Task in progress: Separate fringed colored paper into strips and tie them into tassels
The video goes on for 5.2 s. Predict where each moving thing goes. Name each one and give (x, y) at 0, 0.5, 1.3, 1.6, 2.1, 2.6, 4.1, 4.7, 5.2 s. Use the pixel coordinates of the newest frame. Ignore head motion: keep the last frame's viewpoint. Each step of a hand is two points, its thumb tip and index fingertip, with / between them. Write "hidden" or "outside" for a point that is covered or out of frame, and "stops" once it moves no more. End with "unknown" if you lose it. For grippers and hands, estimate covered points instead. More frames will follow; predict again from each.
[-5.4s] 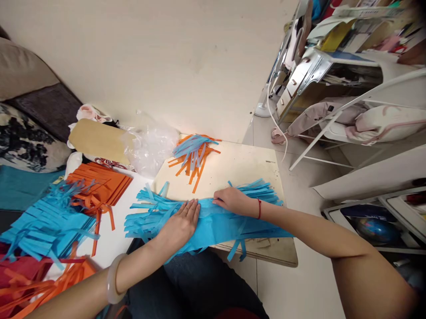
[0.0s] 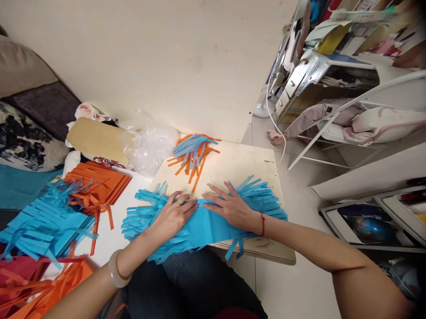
blue fringed paper sheet: (201, 203) (205, 203) (207, 207) (206, 208) (204, 205) (208, 204) (195, 176) (188, 171) (126, 169)
left hand: (191, 211)/(199, 207) (202, 208)/(200, 211) (193, 219)/(198, 219) (192, 216)/(192, 219) (193, 213)/(197, 212) (204, 209)/(205, 213) (195, 157)/(192, 152) (172, 147)/(175, 153) (80, 144)/(62, 157)
right hand: (218, 209)/(208, 207) (206, 205)/(209, 206) (221, 210)/(220, 213) (220, 210)/(222, 212) (217, 208)/(212, 208) (210, 209)/(213, 210) (186, 175)/(186, 176) (183, 177)/(180, 168) (217, 198)/(215, 195)

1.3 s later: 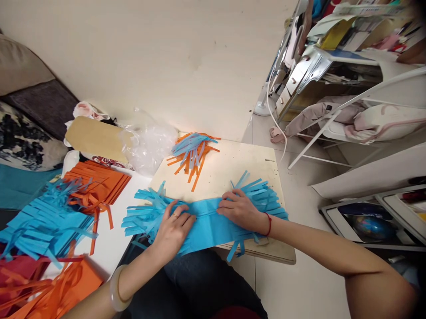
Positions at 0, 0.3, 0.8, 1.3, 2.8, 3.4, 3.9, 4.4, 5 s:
blue fringed paper sheet: (206, 207) (206, 208) (203, 204) (207, 204) (194, 177) (186, 171) (124, 169) (87, 185) (138, 203)
left hand: (192, 219)/(197, 219) (191, 216)/(191, 219) (192, 213)/(196, 212) (203, 209)/(204, 213) (193, 157)/(190, 151) (170, 147)/(173, 153) (75, 145)/(57, 158) (32, 160)/(56, 174) (129, 184)/(136, 182)
right hand: (221, 210)/(219, 213) (220, 210)/(221, 212) (217, 208)/(212, 208) (210, 209)/(213, 210) (184, 175)/(184, 176) (181, 177)/(178, 168) (216, 198)/(214, 194) (147, 145)/(155, 153) (143, 166)/(143, 164)

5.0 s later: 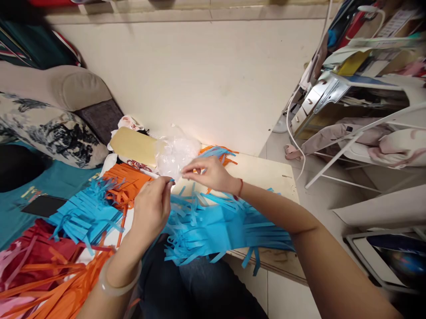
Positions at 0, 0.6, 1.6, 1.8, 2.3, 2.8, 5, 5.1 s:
stack of blue fringed paper: (222, 227) (222, 227) (222, 227) (222, 227) (222, 227) (224, 224) (137, 222) (136, 226)
blue fringed paper sheet: (174, 202) (198, 205) (212, 210) (213, 209) (211, 197) (215, 161) (217, 167) (217, 167)
stack of red fringed paper: (45, 251) (45, 251) (45, 251) (45, 251) (45, 251) (45, 251) (34, 253) (39, 252)
left hand: (170, 186)/(174, 184) (195, 201)/(198, 200) (217, 212)/(221, 200) (215, 208)/(219, 200) (212, 192)/(208, 193) (233, 254)/(232, 245) (65, 248)/(67, 253) unknown
right hand: (180, 172)/(179, 170) (208, 199)/(204, 199) (218, 217)/(216, 208) (218, 213)/(216, 206) (217, 190)/(217, 190) (243, 152)/(241, 153) (156, 208)/(144, 201) (154, 214)/(141, 204)

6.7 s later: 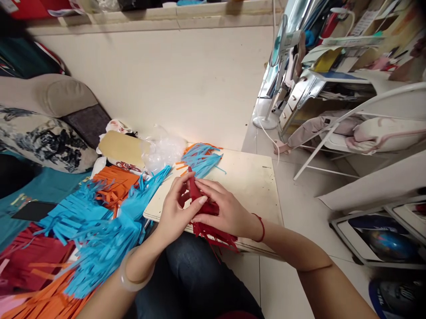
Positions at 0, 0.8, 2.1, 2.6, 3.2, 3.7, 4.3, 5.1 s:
stack of red fringed paper: (205, 211) (208, 214) (183, 215) (176, 222) (188, 212) (186, 212) (191, 216) (192, 216)
left hand: (205, 195)/(196, 174) (204, 200)/(203, 173) (178, 196)/(179, 190) (174, 195)/(173, 194) (166, 206)/(175, 197) (172, 195)/(175, 194) (178, 198)/(181, 194) (180, 201)/(187, 200)
right hand: (193, 220)/(192, 182) (204, 214)/(196, 178) (200, 196)/(188, 197) (195, 212)/(189, 216) (196, 185)/(197, 180) (198, 184)/(197, 174) (182, 191)/(188, 192) (188, 192)/(194, 194)

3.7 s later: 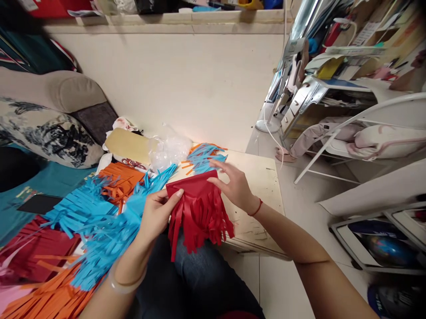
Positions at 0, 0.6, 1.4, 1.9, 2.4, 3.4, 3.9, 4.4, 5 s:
stack of red fringed paper: (198, 207) (202, 211) (205, 212) (208, 219) (206, 219) (196, 219) (159, 234) (175, 275) (180, 271)
red fringed paper sheet: hidden hidden hidden hidden hidden hidden (199, 182) (201, 173) (191, 173)
left hand: (183, 192)/(184, 192) (189, 194)/(190, 192) (192, 197)/(196, 198) (199, 200)/(193, 198) (194, 200)/(186, 200) (167, 218)/(178, 203) (113, 269)/(116, 260) (186, 258)/(192, 244) (165, 178)/(176, 163)
right hand: (208, 182)/(206, 173) (192, 188)/(197, 190) (200, 189)/(205, 191) (195, 200)/(201, 182) (202, 193)/(193, 191) (191, 187)/(178, 187) (204, 163)/(196, 165) (217, 159)/(211, 157) (211, 173)/(203, 162)

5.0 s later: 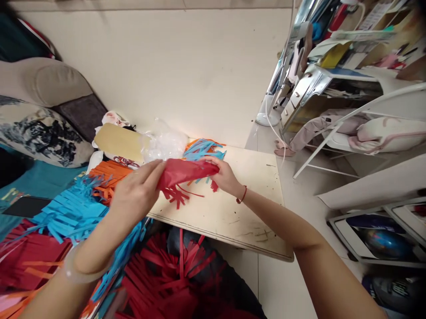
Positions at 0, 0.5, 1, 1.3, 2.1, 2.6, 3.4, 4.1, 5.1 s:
red fringed paper sheet: (186, 173) (216, 208) (215, 211) (215, 208) (212, 207) (213, 205) (216, 201) (218, 206) (216, 209)
left hand: (157, 180)/(168, 163) (204, 221)/(212, 211) (207, 227)/(211, 217) (203, 219)/(208, 218) (200, 206)/(201, 202) (204, 225)/(217, 207) (205, 204)/(211, 201) (205, 212)/(209, 211) (208, 215)/(210, 213)
right hand: (209, 172)/(199, 160) (254, 204)/(245, 187) (234, 219)/(223, 216) (226, 214)/(225, 215) (222, 202)/(226, 206) (223, 198)/(227, 204) (225, 208)/(226, 207) (267, 201)/(260, 200) (226, 220)/(225, 216)

